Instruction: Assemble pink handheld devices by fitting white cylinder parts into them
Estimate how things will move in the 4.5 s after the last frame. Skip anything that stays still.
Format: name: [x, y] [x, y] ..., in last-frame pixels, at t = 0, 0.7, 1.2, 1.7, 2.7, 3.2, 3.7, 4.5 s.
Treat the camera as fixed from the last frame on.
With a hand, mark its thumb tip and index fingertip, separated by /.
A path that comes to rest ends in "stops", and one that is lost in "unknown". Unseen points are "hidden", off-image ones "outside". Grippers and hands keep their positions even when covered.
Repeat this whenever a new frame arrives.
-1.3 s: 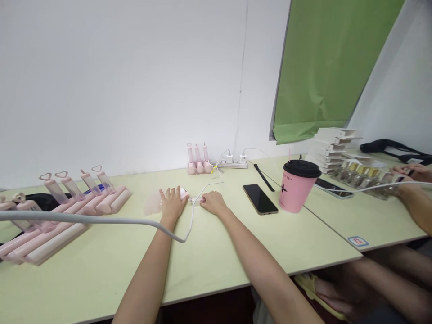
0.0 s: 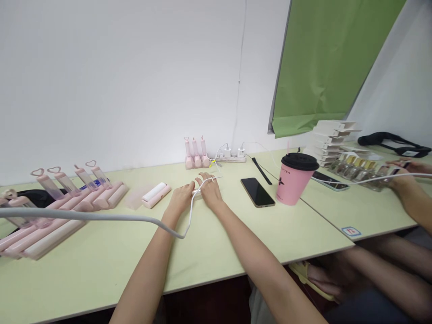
translucent pink tube: [196, 192] [195, 195] [194, 196] [194, 196] [193, 196] [193, 196] [189, 183] [188, 184]
left hand: [192, 194]/[194, 189] [193, 198]/[191, 198] [194, 198]/[190, 200] [193, 198]/[190, 202] [193, 198]/[189, 201] [192, 198]/[189, 202] [190, 188]/[185, 193] [188, 189]/[184, 194]
right hand: [201, 187]/[196, 183] [198, 196]/[201, 196] [198, 196]/[199, 196] [197, 198]/[199, 198] [196, 199]/[197, 197] [196, 198]/[198, 197] [196, 182]/[202, 186] [198, 185]/[201, 189]

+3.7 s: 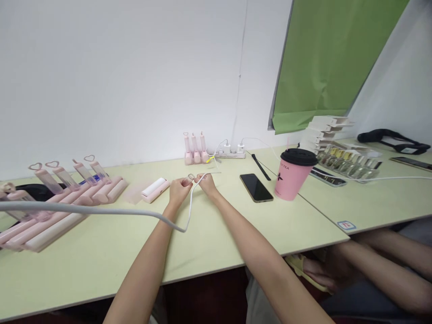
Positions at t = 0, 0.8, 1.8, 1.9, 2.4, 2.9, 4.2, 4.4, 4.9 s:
pink roller handle: [158, 193] [158, 193] [158, 193] [158, 193] [158, 193] [158, 193] [151, 199] [151, 198] [154, 199]
translucent pink tube: [189, 180] [187, 181] [188, 182] [188, 183] [190, 184] [188, 186] [200, 190] [208, 185] [227, 182]
pink heart-loop cap: [198, 178] [200, 179] [200, 181] [200, 181] [201, 181] [202, 183] hidden hidden [239, 187]
left hand: [190, 184]/[185, 189] [187, 186]/[183, 190] [187, 187]/[187, 193] [187, 187]/[187, 193] [189, 188]/[187, 193] [186, 188]/[182, 182] [170, 189]/[169, 184] [169, 189]/[170, 185] [176, 187]/[177, 184]
right hand: [196, 179]/[202, 183] [197, 182]/[200, 186] [194, 182]/[197, 187] [194, 182]/[197, 187] [196, 183]/[197, 186] [200, 185]/[201, 184] [201, 184]/[202, 185] [210, 179]/[212, 181] [212, 178]/[207, 177]

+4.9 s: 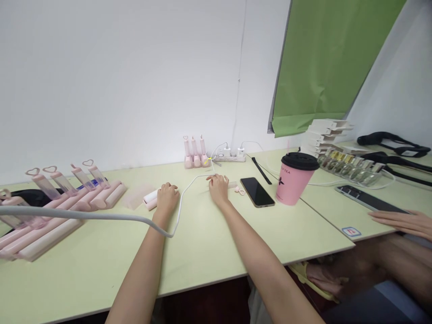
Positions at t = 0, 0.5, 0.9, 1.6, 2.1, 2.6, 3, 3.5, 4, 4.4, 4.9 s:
white cylinder roller: [153, 196] [184, 190] [188, 191] [191, 188] [194, 188] [191, 188] [191, 187] [191, 187] [191, 189] [191, 190] [185, 190]
pink roller handle: [153, 204] [185, 197] [191, 198] [198, 193] [198, 190] [198, 187] [197, 190] [196, 193] [194, 196] stops
left hand: [176, 192]/[177, 188] [182, 185]/[180, 179] [192, 194]/[187, 189] [196, 192]/[189, 186] [197, 194]/[193, 183] [195, 191]/[190, 185] [196, 190]/[191, 184] [194, 192]/[190, 185] [194, 193]/[191, 189] [192, 194]/[190, 189] [189, 194]/[183, 184]
right hand: [212, 182]/[207, 181] [194, 190]/[194, 186] [195, 188]/[192, 187] [197, 179]/[195, 186] [198, 182]/[192, 183] [197, 183]/[194, 182] [195, 182]/[194, 180] [196, 181]/[192, 181] [198, 189]/[192, 183] [197, 190]/[190, 186] [202, 186]/[197, 185]

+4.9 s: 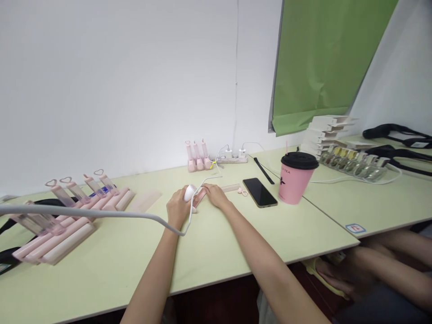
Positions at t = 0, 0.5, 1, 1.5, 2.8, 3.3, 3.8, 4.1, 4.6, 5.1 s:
white cylinder roller: [190, 193] [187, 193] [189, 194] [178, 191] [183, 201] [183, 199] stops
pink roller handle: [199, 198] [197, 200] [197, 201] [198, 200] [210, 178] stops
left hand: [193, 196]/[188, 187] [191, 197]/[183, 188] [192, 198]/[188, 192] [183, 192]/[176, 188] [181, 205]/[174, 197] [180, 203]/[172, 199] [179, 203]/[172, 196] [180, 205]/[173, 198] stops
right hand: [206, 188]/[201, 186] [193, 195]/[190, 186] [194, 194]/[192, 188] [195, 197]/[195, 191] [195, 199]/[193, 194] [195, 202]/[197, 193] stops

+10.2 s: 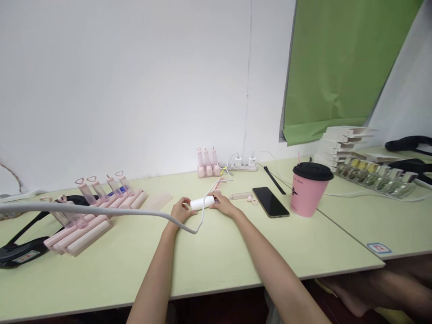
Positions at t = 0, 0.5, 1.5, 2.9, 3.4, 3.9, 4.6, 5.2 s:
white cylinder roller: [203, 203] [202, 201] [203, 201] [213, 195] [212, 188] [210, 191] [215, 192] [219, 188]
round pink end cap: [188, 206] [188, 204] [180, 201] [179, 206] [179, 206] [179, 206] [181, 205] [208, 188]
left hand: [196, 211]/[191, 202] [196, 209]/[189, 202] [185, 202]/[180, 199] [215, 200]/[213, 186] [215, 194]/[206, 181] [213, 198]/[208, 185] [184, 205]/[182, 199] [211, 192]/[208, 185]
right hand: [211, 207]/[207, 196] [210, 207]/[208, 196] [210, 206]/[207, 195] [219, 202]/[221, 196] [215, 187]/[215, 183] [210, 195]/[210, 183] [218, 188]/[224, 185] [225, 185]/[224, 186]

